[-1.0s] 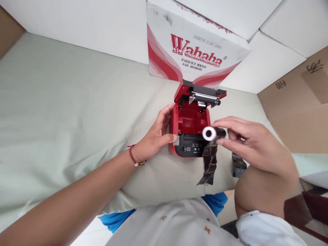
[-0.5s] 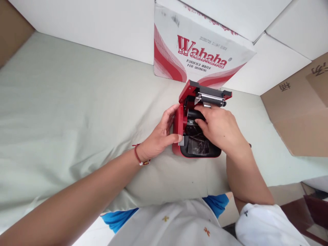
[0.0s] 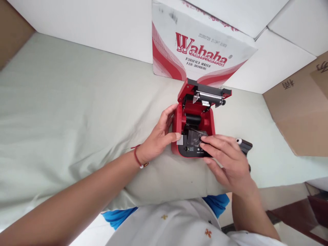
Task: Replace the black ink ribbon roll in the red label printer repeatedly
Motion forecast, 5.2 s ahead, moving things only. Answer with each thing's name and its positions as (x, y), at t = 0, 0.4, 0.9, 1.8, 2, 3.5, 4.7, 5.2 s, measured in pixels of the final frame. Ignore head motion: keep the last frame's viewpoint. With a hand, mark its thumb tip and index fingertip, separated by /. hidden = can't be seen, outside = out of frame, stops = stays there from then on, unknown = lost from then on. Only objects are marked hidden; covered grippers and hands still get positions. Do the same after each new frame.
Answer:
black ink ribbon roll: (193, 123) (195, 123) (194, 123) (197, 146) (197, 146) (197, 146) (238, 131) (224, 144)
left hand: (183, 135)/(179, 105) (188, 164)/(204, 158) (196, 158)/(207, 159) (191, 160)/(202, 162) (191, 160)/(201, 164) (175, 138)/(182, 144) (168, 139)/(183, 139) (168, 139)/(184, 138)
right hand: (206, 156)/(200, 146) (208, 164)/(201, 155) (238, 110)/(241, 82) (218, 139)/(203, 131) (218, 139)/(204, 130) (216, 146)/(204, 145) (241, 132)/(239, 125) (248, 146)/(246, 142)

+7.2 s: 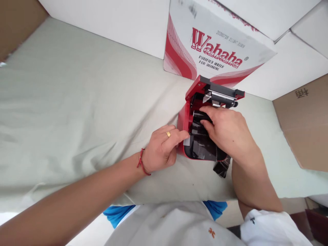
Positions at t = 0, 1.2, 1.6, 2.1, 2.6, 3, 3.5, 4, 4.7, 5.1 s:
red label printer with hinged black lid: (202, 120) (202, 120) (202, 120) (206, 126) (203, 126) (204, 127) (205, 127) (205, 127) (206, 126) (204, 121)
black ink ribbon roll: (202, 119) (202, 123) (206, 144) stops
left hand: (173, 139)/(190, 141) (188, 153)/(201, 158) (191, 158)/(201, 159) (190, 159)/(203, 163) (192, 158)/(200, 163) (188, 156)/(196, 160) (174, 136)/(187, 139) (182, 137)/(187, 145) (179, 138)/(186, 146) (179, 138)/(185, 146)
right hand: (205, 119)/(199, 112) (212, 160)/(207, 146) (263, 127)/(245, 108) (254, 118)/(233, 97) (219, 139)/(206, 133) (218, 149)/(208, 133) (208, 167)/(195, 154) (206, 164)/(196, 154) (205, 163)/(195, 156) (219, 131)/(210, 134)

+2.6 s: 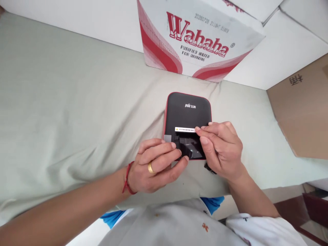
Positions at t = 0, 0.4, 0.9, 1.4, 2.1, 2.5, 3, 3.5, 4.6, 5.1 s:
black ink ribbon roll: (209, 167) (209, 167) (209, 167) (209, 167) (209, 167) (209, 167) (209, 167) (209, 167) (209, 167) (222, 146)
black ink ribbon roll: (191, 147) (191, 147) (191, 147) (191, 147) (191, 147) (191, 147) (187, 122) (185, 122) (236, 145) (207, 179)
left hand: (177, 159)/(185, 164) (171, 158)/(181, 161) (155, 137)/(169, 141) (164, 138)/(169, 147) (161, 139)/(168, 147) (161, 139)/(168, 147) (158, 139)/(171, 142) (156, 139)/(172, 140) stops
right hand: (204, 138)/(190, 132) (204, 148)/(191, 132) (192, 168)/(179, 155) (190, 165)/(180, 155) (190, 164)/(179, 157) (202, 130)/(194, 133) (193, 118)/(190, 115) (194, 120)/(189, 115) (246, 136)/(245, 132) (227, 141)/(226, 135)

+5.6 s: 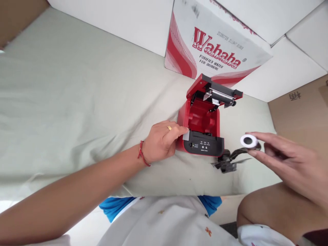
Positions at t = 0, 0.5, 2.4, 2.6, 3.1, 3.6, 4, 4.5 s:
black ink ribbon roll: (218, 135) (205, 121) (206, 141) stops
left hand: (173, 134)/(188, 134) (173, 135)/(189, 134) (195, 151)/(200, 155) (192, 150)/(200, 154) (174, 132)/(200, 126) (177, 132)/(197, 128) (176, 134)/(190, 139) (181, 133)/(188, 138)

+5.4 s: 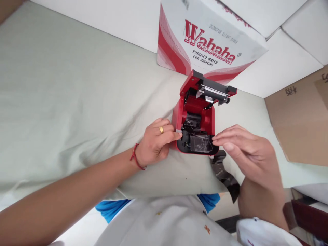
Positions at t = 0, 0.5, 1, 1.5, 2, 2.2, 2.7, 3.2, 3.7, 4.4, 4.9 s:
red label printer with hinged black lid: (198, 115) (198, 115) (198, 115) (198, 115) (198, 115) (198, 115) (198, 115) (198, 115) (198, 115) (196, 122) (196, 122)
black ink ribbon roll: (193, 123) (195, 120) (248, 131) (234, 150) (241, 143) stops
black ink ribbon roll: (221, 166) (221, 166) (221, 166) (221, 166) (220, 161) (219, 156) (238, 144) (198, 118) (192, 122) (191, 127) (197, 142)
left hand: (170, 134)/(181, 141) (166, 134)/(182, 131) (168, 124)/(171, 128) (182, 121)/(159, 133) (179, 121)/(160, 133) (180, 121)/(161, 133) (173, 121)/(162, 134) (179, 155)/(185, 142) (186, 156)/(193, 157) (188, 156)/(194, 156) (178, 148)/(192, 128)
right hand: (220, 143)/(212, 146) (196, 121)/(194, 118) (243, 136)/(243, 125) (229, 149)/(225, 142) (221, 156)/(210, 148) (220, 150)/(213, 143) (235, 149)/(235, 138) (201, 121)/(193, 110) (197, 115)/(189, 107) (220, 113)/(213, 98) (218, 137)/(203, 129)

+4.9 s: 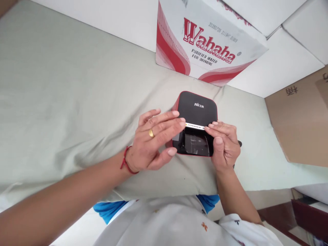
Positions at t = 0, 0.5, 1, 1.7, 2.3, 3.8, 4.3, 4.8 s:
black ink ribbon roll: (239, 144) (239, 144) (239, 144) (239, 144) (239, 144) (234, 145) (222, 140) (203, 124)
black ink ribbon roll: (196, 144) (196, 144) (196, 144) (196, 144) (194, 123) (202, 169) stops
left hand: (176, 150)/(191, 129) (171, 135)/(186, 127) (172, 135)/(172, 116) (177, 133)/(176, 100) (175, 122)/(175, 107) (174, 136)/(180, 137) (174, 137)/(181, 137) (173, 140)/(182, 138)
right hand: (218, 138)/(202, 130) (216, 139)/(202, 132) (218, 152)/(201, 144) (212, 161)/(198, 150) (198, 119)/(193, 117) (235, 147)/(234, 140) (222, 142)/(215, 133) (205, 124)/(195, 113)

